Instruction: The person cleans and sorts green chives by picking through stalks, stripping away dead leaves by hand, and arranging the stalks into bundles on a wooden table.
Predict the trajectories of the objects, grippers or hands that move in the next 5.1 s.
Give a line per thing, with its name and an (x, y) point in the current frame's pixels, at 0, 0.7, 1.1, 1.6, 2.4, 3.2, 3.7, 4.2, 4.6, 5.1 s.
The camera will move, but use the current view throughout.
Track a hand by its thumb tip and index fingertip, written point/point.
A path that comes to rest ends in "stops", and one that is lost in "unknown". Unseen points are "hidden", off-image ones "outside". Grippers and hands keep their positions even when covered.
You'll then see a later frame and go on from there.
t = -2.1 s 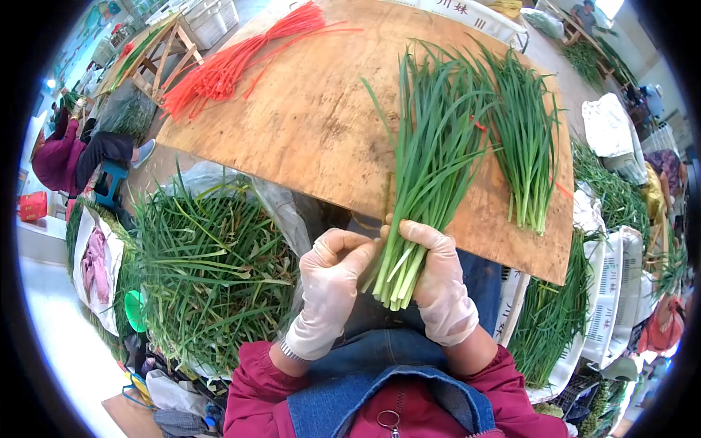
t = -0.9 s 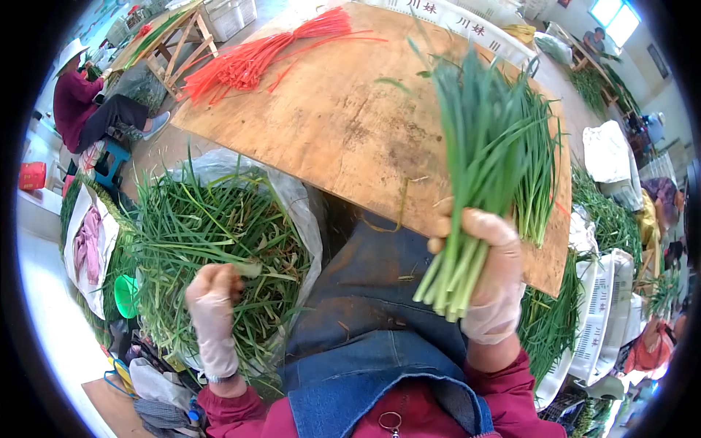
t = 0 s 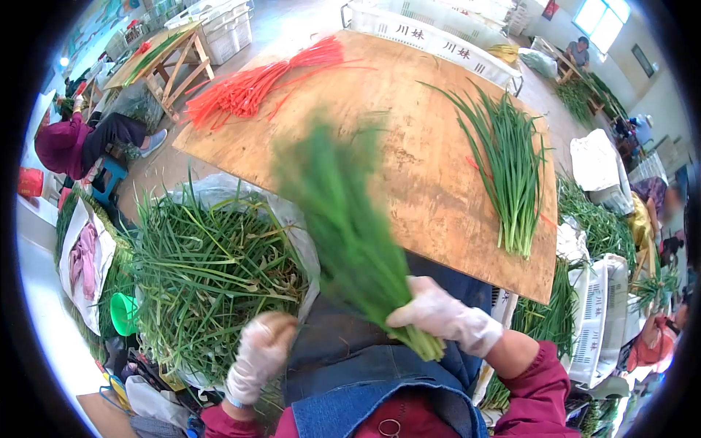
bunch of trimmed green chives: (353, 241) (363, 214) (360, 236) (372, 218) (494, 97) (545, 191) (524, 197) (520, 191) (517, 182) (518, 188)
left hand: (292, 330)/(296, 322) (333, 246)/(339, 237) (368, 277)/(369, 268) (395, 270)/(375, 226) (508, 156)/(501, 122) (572, 186)/(546, 185) (537, 222)/(525, 215) (521, 187)/(512, 186) (500, 187)/(501, 185) (474, 182)/(475, 173)
right hand: (392, 321)/(380, 304) (345, 275)/(337, 261) (337, 324)/(329, 312) (377, 231)/(371, 221) (512, 131)/(513, 111) (565, 166)/(558, 171) (553, 178)/(551, 186) (548, 177)/(553, 188) (537, 175)/(545, 183) (559, 185)/(552, 193)

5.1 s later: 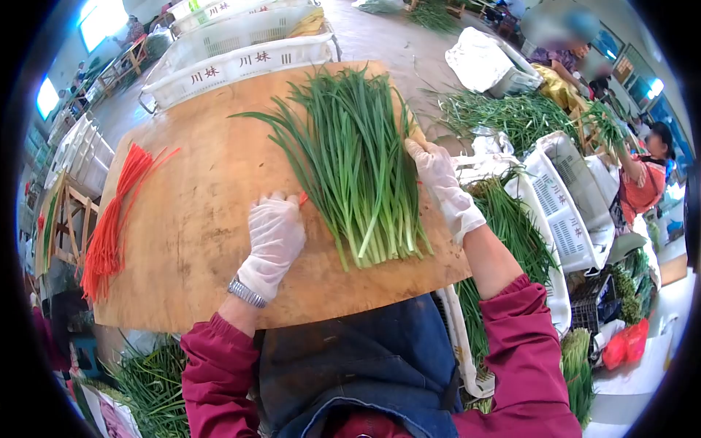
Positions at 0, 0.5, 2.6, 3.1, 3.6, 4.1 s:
bunch of long leafy chives: hidden (477, 261) (477, 261) (461, 244) (449, 231) (479, 227)
left hand: (295, 213)/(291, 203) (368, 308)/(378, 298) unknown
right hand: (407, 139)/(409, 149) (552, 217)/(545, 214) unknown

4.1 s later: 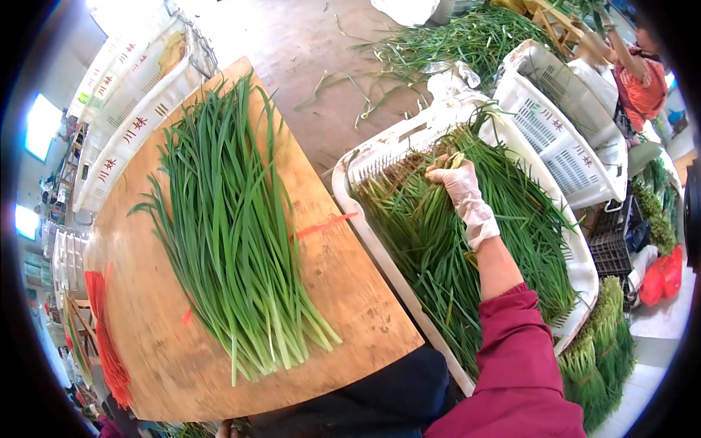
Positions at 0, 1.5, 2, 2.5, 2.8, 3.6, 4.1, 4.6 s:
bunch of long leafy chives: (444, 224) (145, 433) outside outside outside hidden hidden hidden
left hand: (234, 430)/(230, 421) outside outside outside outside unknown
right hand: (431, 172)/(433, 167) outside outside outside/(193, 436) outside unknown

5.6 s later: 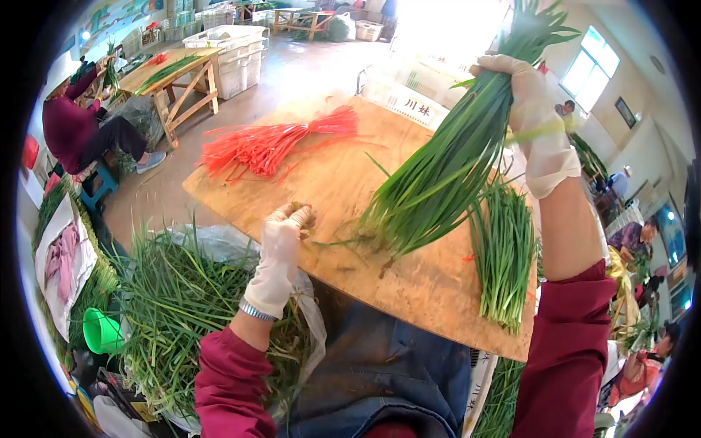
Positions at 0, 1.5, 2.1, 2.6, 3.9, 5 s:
bunch of long leafy chives: (455, 153) (466, 154) (452, 169) (378, 261) (378, 284) (384, 288)
left hand: (306, 205)/(311, 207) (407, 244)/(415, 225) (288, 290)/(306, 274) (234, 344)/(222, 319) (217, 328)/(216, 324) (155, 344)/(153, 343)
right hand: (484, 55)/(483, 60) (491, 62)/(495, 69) (539, 58)/(523, 65) (439, 170)/(434, 175) (456, 210)/(449, 211) (473, 211)/(462, 204)

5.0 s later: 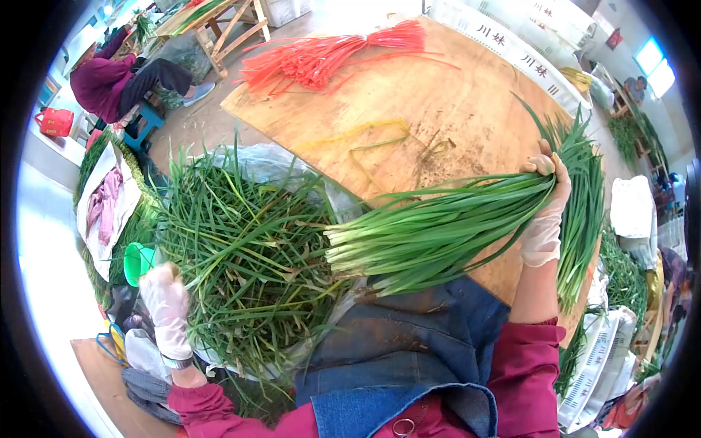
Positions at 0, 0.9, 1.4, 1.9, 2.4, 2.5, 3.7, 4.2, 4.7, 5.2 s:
bunch of long leafy chives: (444, 227) (457, 233) (474, 246) (470, 236) (469, 233) (468, 233) (468, 242) (477, 251) (486, 267) (481, 252)
left hand: (178, 276)/(176, 274) (191, 259)/(186, 249) (360, 256)/(363, 246) (340, 221)/(345, 217) (329, 202)/(335, 204) (321, 203)/(327, 204) (225, 240)/(225, 236) (390, 246)/(389, 245) (396, 265)/(396, 263) (203, 225)/(217, 239)
right hand: (556, 155)/(545, 144) (571, 165)/(562, 146) (586, 179)/(581, 161) (588, 176)/(580, 154) (585, 173)/(576, 151) (582, 172)/(574, 151) (584, 179)/(577, 164) (597, 196)/(595, 180) (606, 210)/(607, 201) (601, 198)/(599, 179)

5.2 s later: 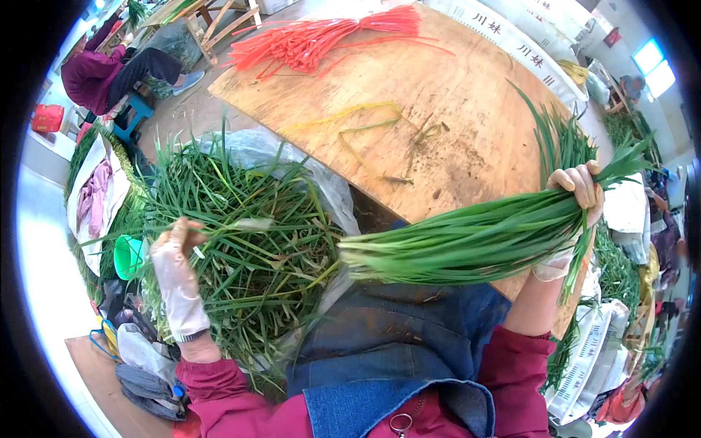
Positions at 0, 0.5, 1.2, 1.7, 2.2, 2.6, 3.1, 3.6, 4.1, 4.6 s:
bunch of long leafy chives: (476, 239) (461, 226) (424, 166) (422, 167) (422, 166) (422, 166) (421, 168) (421, 165) stops
left hand: (187, 211)/(201, 226) (357, 245)/(351, 230) (326, 209)/(324, 196) (353, 229)/(355, 224) (346, 221)/(349, 223) (261, 235)/(265, 233) (333, 279)/(329, 259) (356, 247)/(360, 248) (224, 286)/(220, 290) (359, 255)/(357, 249)
right hand: (601, 186)/(600, 166) (563, 157)/(553, 157) (525, 143)/(516, 143) (529, 147)/(518, 147) (526, 142)/(520, 146) stops

